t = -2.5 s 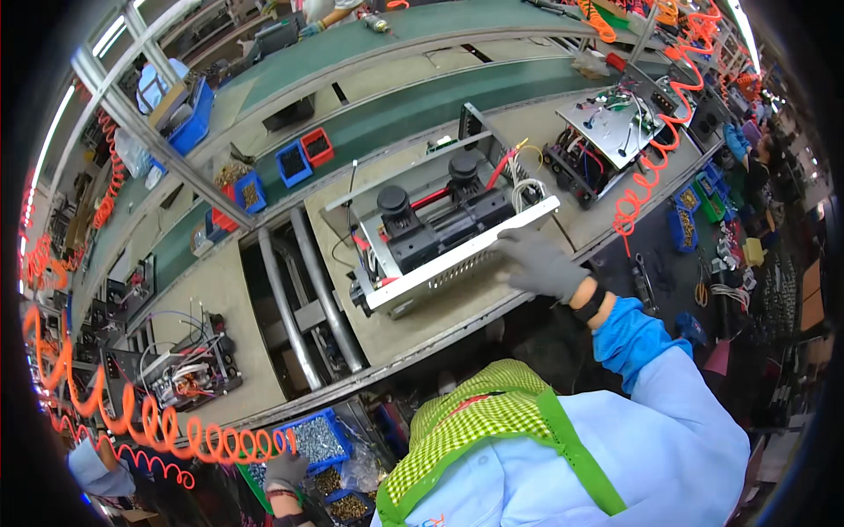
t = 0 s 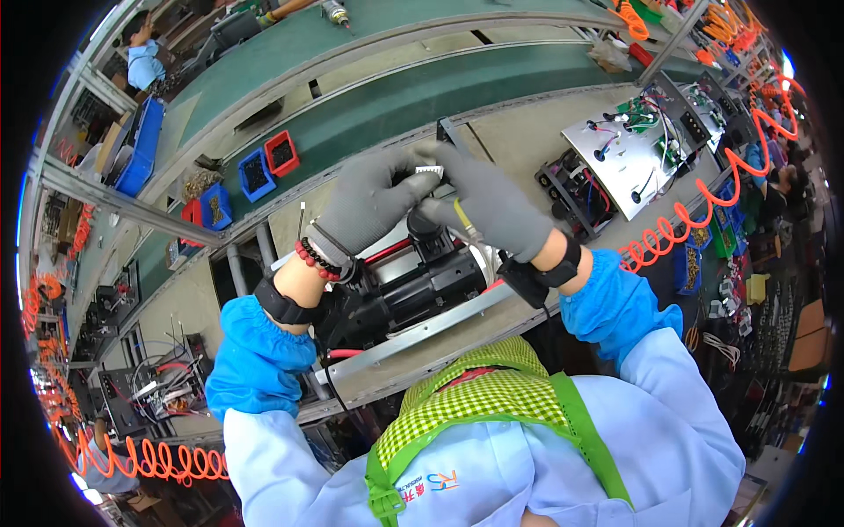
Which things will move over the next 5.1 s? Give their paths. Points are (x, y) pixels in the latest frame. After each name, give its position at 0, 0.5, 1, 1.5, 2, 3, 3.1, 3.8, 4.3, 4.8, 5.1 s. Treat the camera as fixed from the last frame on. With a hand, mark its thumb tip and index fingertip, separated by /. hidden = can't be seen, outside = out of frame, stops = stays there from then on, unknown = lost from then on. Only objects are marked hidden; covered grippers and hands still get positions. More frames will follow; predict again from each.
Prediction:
metal chassis with pump and circuit boards: (402, 274) (402, 274) (402, 274) (402, 274) (402, 274) (402, 274) (402, 274) (402, 274) (402, 274) (415, 256) (405, 258)
left hand: (425, 178)/(426, 171) (437, 194)/(436, 212) (431, 163)/(424, 173) (446, 184)/(451, 181) (435, 168)/(436, 163) (449, 173)/(451, 174) (448, 167)/(455, 166) (442, 185)/(449, 184) (428, 157)/(426, 158) (343, 245)/(337, 226) (332, 254)/(337, 246)
right hand: (424, 207)/(427, 176) (435, 221)/(443, 188) (454, 205)/(459, 213) (449, 200)/(452, 204) (450, 196)/(454, 196) (449, 196)/(449, 201) (452, 200)/(453, 204) (448, 197)/(453, 200) (445, 206)/(456, 205) (456, 161)/(473, 159) (463, 167)/(469, 163)

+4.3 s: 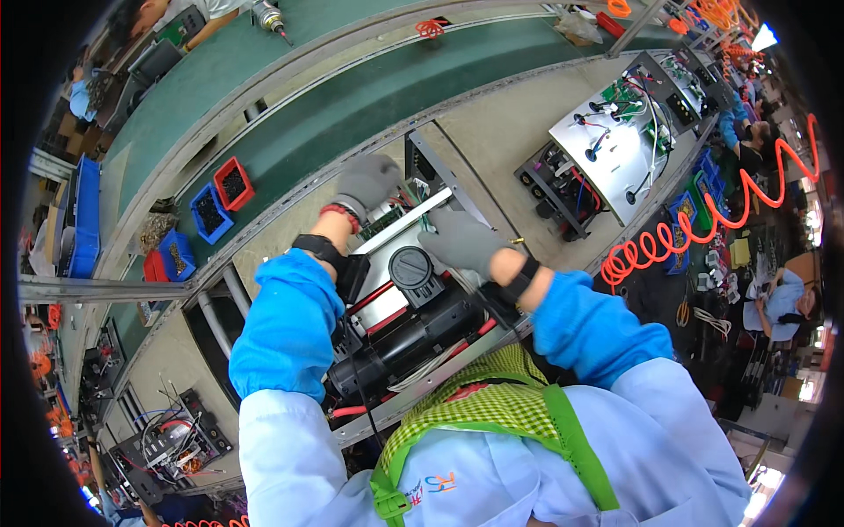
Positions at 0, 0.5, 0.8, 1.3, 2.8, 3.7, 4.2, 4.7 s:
metal chassis with pump and circuit boards: (400, 287) (396, 285) (384, 286) (351, 290) stops
pneumatic screwdriver with orange coiled hose: (567, 306) (567, 306) (567, 306) (567, 306) (567, 306) (567, 306) (579, 318) (650, 338)
left hand: (395, 174)/(392, 173) (318, 295)/(307, 269) (308, 302)/(311, 291) (311, 357)/(309, 329) (284, 356)/(274, 342) (432, 330)/(434, 313) (551, 317)/(552, 304) (580, 301)/(584, 296)
right hand: (425, 234)/(435, 227) (430, 178)/(447, 168) (436, 178)/(442, 170) (463, 190)/(466, 160) (462, 389)/(459, 365) (601, 335)/(613, 321) (609, 333)/(614, 320) (704, 368)/(716, 340)

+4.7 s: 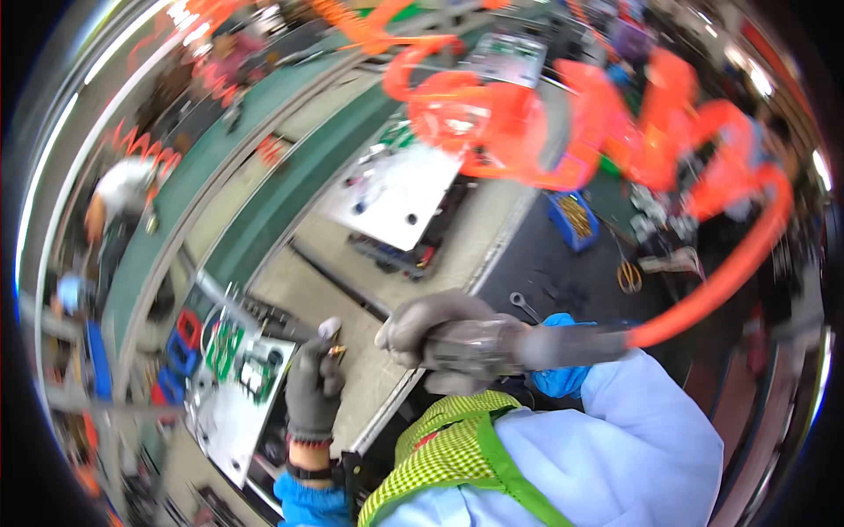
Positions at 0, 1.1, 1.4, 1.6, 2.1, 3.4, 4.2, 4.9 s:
pneumatic screwdriver with orange coiled hose: (488, 349) (232, 450) (219, 410) (206, 388) (186, 350) (204, 271) (188, 259) (181, 270)
left hand: (312, 350)/(330, 344) (235, 380)/(252, 375) (220, 371)/(238, 354) (305, 383)/(281, 360) (285, 366)/(286, 359) (251, 327)/(254, 328) stops
right hand: (431, 384)/(400, 345) (279, 480)/(231, 437) (243, 435)/(205, 366) (220, 414)/(196, 339) (198, 375)/(166, 301) (194, 307)/(177, 271) (180, 295)/(177, 268) (177, 311)/(177, 284)

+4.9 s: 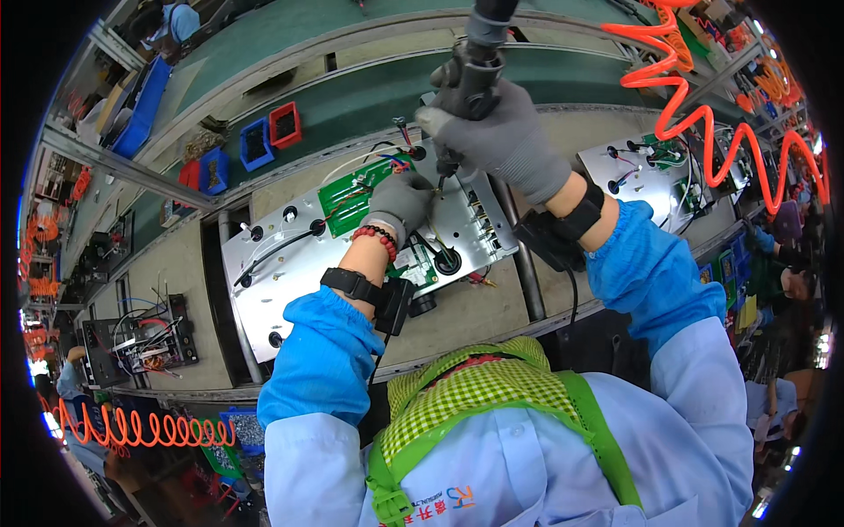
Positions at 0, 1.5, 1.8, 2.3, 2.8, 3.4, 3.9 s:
pneumatic screwdriver with orange coiled hose: (472, 82) (500, 98) (572, 98) (591, 108) (572, 106) (474, 110) (479, 132)
left hand: (427, 192)/(425, 191) (436, 195)/(432, 193) (441, 187)/(444, 188) (445, 184)/(450, 185) (446, 184)/(449, 184) (443, 191)/(434, 192) (438, 195)/(438, 192)
right hand: (424, 125)/(433, 87) (449, 129)/(459, 87) (515, 111)/(511, 60) (534, 107)/(537, 54) (505, 118)/(513, 66) (441, 168)/(433, 118) (441, 184)/(440, 141)

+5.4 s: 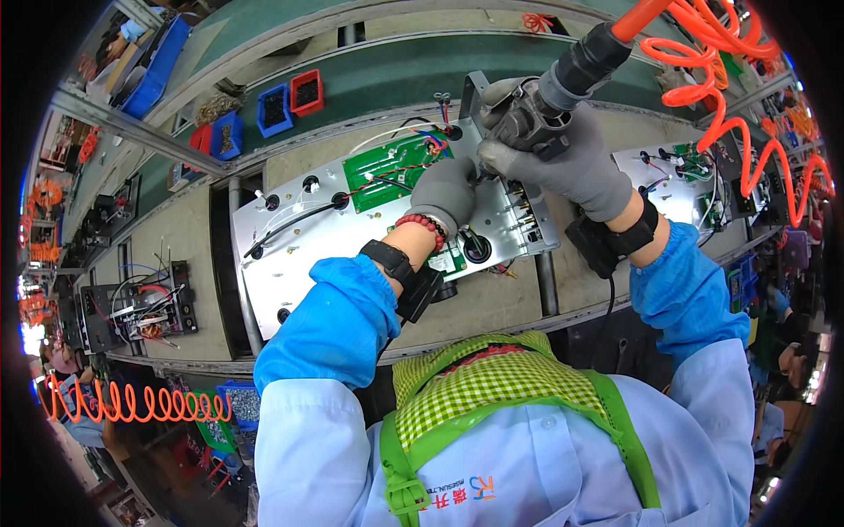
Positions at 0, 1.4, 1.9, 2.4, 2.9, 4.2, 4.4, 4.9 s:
pneumatic screwdriver with orange coiled hose: (538, 116) (519, 97) (529, 92) (675, 315) hidden hidden hidden hidden
left hand: (465, 184)/(468, 178) (477, 197)/(472, 192) (482, 197)/(475, 193) (371, 331)/(384, 303) (447, 390)/(442, 373) outside/(435, 524) outside outside
right hand: (490, 158)/(491, 104) (481, 145)/(480, 103) (482, 135)/(486, 108) (656, 340)/(665, 309) (578, 332)/(575, 317) (336, 507)/(328, 500) (341, 514)/(335, 508) (365, 518)/(338, 509)

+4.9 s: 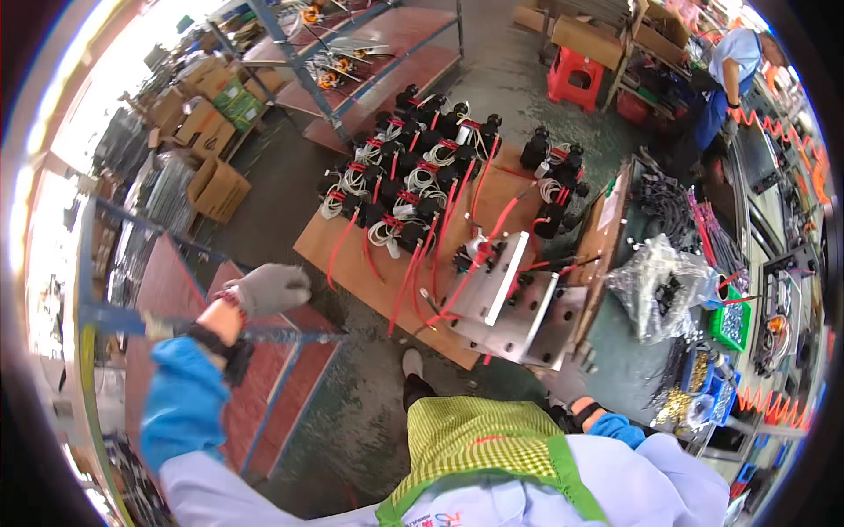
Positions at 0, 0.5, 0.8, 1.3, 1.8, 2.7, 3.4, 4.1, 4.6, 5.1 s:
black pump with red hose: (393, 232) (393, 232) (398, 233) (386, 273) (385, 281) (380, 286) (345, 340) (549, 444) (599, 429) (603, 412)
coiled white cable with capacitor: (384, 236) (384, 236) (392, 232) (384, 275) (379, 282) (376, 267) (369, 364) outside (627, 517) (672, 491)
left hand: (309, 299)/(309, 292) (392, 234)/(389, 240) (398, 218)/(399, 229) (387, 268)/(389, 271) (381, 304)/(377, 296) (383, 291)/(384, 288) (343, 358)/(334, 353) (535, 457)/(524, 438) (599, 430)/(591, 422) (610, 400)/(603, 395)
right hand: (539, 377)/(570, 345) (557, 391)/(592, 358) (555, 392)/(591, 357) (562, 392)/(591, 355) (380, 286)/(386, 269) (386, 274)/(388, 276) (381, 383)/(394, 397) outside outside outside

